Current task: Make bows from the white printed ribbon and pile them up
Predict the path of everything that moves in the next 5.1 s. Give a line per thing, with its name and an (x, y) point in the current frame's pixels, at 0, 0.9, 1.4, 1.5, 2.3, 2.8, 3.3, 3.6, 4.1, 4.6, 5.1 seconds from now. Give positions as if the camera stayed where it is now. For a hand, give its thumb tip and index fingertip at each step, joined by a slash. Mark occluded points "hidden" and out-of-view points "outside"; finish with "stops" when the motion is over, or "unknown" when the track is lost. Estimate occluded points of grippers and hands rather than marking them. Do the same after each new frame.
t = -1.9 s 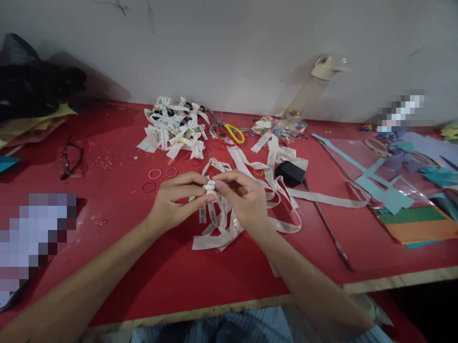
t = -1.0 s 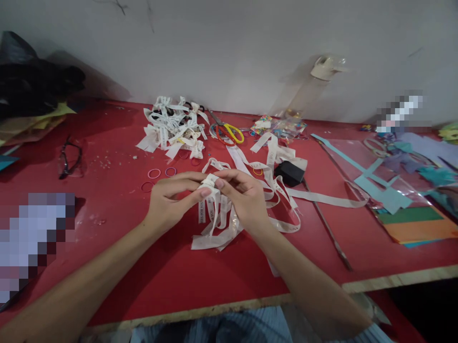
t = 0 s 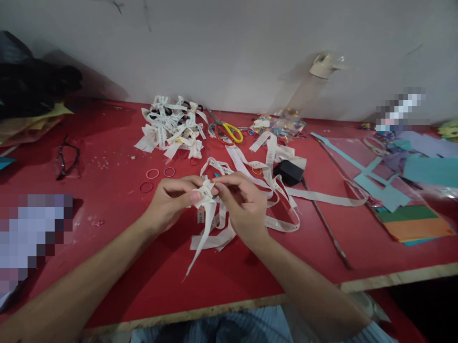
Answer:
white printed ribbon bow: (207, 195) (200, 201) (202, 203) (202, 203) (205, 200) (203, 197) (203, 195) (204, 195) (202, 176) (197, 167) (207, 177)
left hand: (201, 195)/(202, 204) (184, 200)/(193, 213) (188, 201)/(195, 210) (191, 199)/(196, 209) (195, 200)/(205, 211) (194, 196)/(197, 212) (194, 195)/(198, 207) (195, 197)/(199, 208) (198, 176)/(198, 184) (194, 172)/(197, 174) (202, 185)/(201, 188)
right hand: (217, 185)/(212, 182) (220, 198)/(221, 193) (219, 206)/(223, 200) (220, 205)/(223, 201) (224, 198)/(227, 195) (221, 202)/(223, 197) (220, 200)/(223, 195) (220, 197)/(222, 193) (214, 188)/(215, 187) (219, 181)/(237, 188) (226, 169)/(232, 172)

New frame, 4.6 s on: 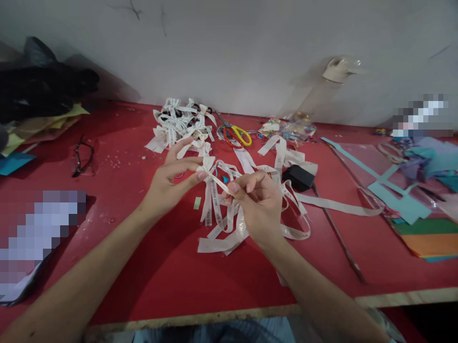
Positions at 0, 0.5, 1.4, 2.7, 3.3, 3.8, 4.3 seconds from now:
white printed ribbon bow: (209, 170) (218, 180) (213, 184) (220, 183) (219, 188) (219, 180) (215, 182)
left hand: (205, 175)/(208, 176) (213, 189)/(212, 191) (215, 195)/(211, 192) (218, 191)/(220, 195) (212, 187)/(210, 188) (211, 182)/(207, 182) (213, 183)/(209, 184)
right hand: (231, 184)/(249, 193) (237, 173)/(243, 176) (217, 187)/(218, 197) (220, 187)/(228, 203) (217, 188)/(218, 203) (221, 185)/(218, 197) (215, 190)/(215, 205)

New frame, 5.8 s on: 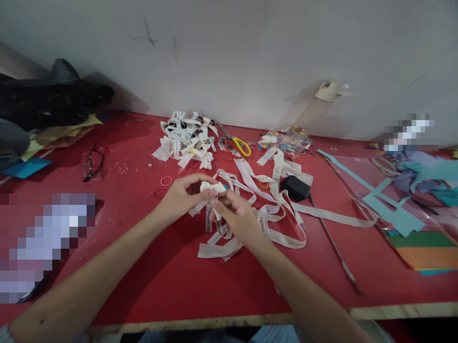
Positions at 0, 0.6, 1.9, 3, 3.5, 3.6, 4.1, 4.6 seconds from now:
white printed ribbon bow: (213, 190) (200, 174) hidden hidden hidden hidden hidden hidden
white ribbon strip with gold lettering: (220, 250) (220, 250) (220, 250) (220, 250) (231, 249) (230, 249) (232, 246) (230, 224)
loose white printed ribbon strip: (209, 220) (209, 220) (209, 215) (229, 198) (234, 202) (239, 204) (256, 191) (245, 190)
left hand: (218, 193)/(216, 184) (204, 174)/(198, 167) (202, 195)/(210, 195) (216, 210)/(220, 206) (226, 263)/(232, 257) (226, 256)/(226, 256) (235, 265)/(244, 232) (225, 222)/(225, 229)
right hand: (212, 200)/(209, 201) (210, 202)/(210, 206) (214, 208)/(211, 199) (238, 189)/(237, 189) (235, 186)/(235, 184) (241, 183)/(241, 182) (268, 177)/(270, 175) (257, 181)/(255, 177)

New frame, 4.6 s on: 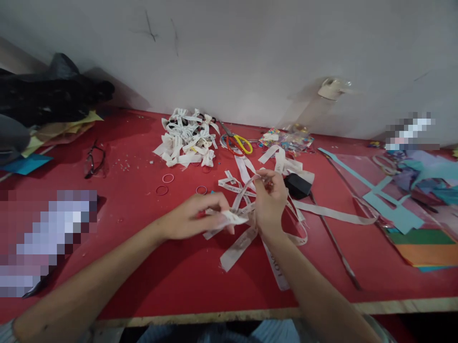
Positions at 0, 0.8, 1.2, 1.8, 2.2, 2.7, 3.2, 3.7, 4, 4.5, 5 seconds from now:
white ribbon strip with gold lettering: (233, 220) (217, 202) (219, 211) (193, 191) (197, 195) (192, 188) (204, 187) (210, 199) (218, 204) (231, 202) (210, 205)
left hand: (228, 218)/(228, 225) (206, 188)/(208, 205) (234, 223)/(244, 236) (209, 185)/(217, 189) (213, 184)/(225, 196) (207, 178)/(216, 190) (214, 182)/(219, 167) (221, 192)/(225, 191) (228, 229)/(230, 229) (229, 206)/(231, 211) (229, 203)/(239, 212)
right hand: (259, 178)/(257, 174) (233, 191)/(224, 185) (231, 193)/(220, 190) (210, 213)/(208, 192) (208, 216)/(208, 207) (219, 193)/(220, 206) (215, 200)/(215, 211) (216, 218)/(200, 217) (231, 195)/(216, 186) (243, 186)/(239, 182) (216, 201)/(211, 197)

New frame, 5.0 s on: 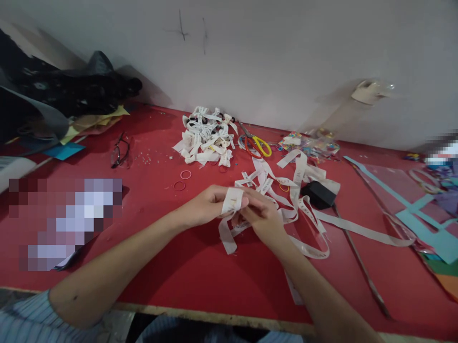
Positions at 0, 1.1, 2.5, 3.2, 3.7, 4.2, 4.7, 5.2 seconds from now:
white ribbon strip with gold lettering: (231, 205) (242, 211) (254, 224) (254, 219) (253, 220) (251, 219) (247, 227) (235, 250)
white printed ribbon bow: hidden hidden (214, 154) (184, 139) (188, 138) (190, 149) hidden hidden
left hand: (253, 206)/(260, 216) (252, 233)/(258, 239) (223, 159)/(220, 160) (187, 110)/(186, 117) (195, 138)/(195, 131) (203, 148)/(198, 153) (211, 151)/(215, 152) (204, 150)/(208, 143)
right hand: (235, 202)/(230, 197) (254, 190)/(248, 186) (250, 211)/(250, 216) (250, 204)/(250, 212) (245, 205)/(248, 212) (244, 205)/(247, 212) (242, 214)/(242, 218) (228, 243)/(224, 246)

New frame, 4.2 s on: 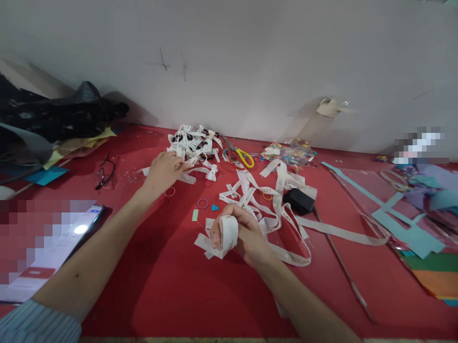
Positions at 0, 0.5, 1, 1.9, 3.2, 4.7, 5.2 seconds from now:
white ribbon strip with gold lettering: (228, 232) (224, 240) (213, 265) (213, 262) (214, 257) (223, 237) (223, 237)
left hand: (188, 164)/(184, 169) (195, 167)/(199, 167) (189, 166)/(193, 159) (182, 162)/(188, 157) (175, 172)/(181, 171) (180, 162)/(175, 167) (183, 166)/(181, 170)
right hand: (222, 219)/(226, 225) (219, 228)/(220, 232) (204, 258)/(204, 262) (205, 255)/(205, 257) (207, 248)/(207, 251) (216, 224)/(217, 227) (215, 224)/(216, 228)

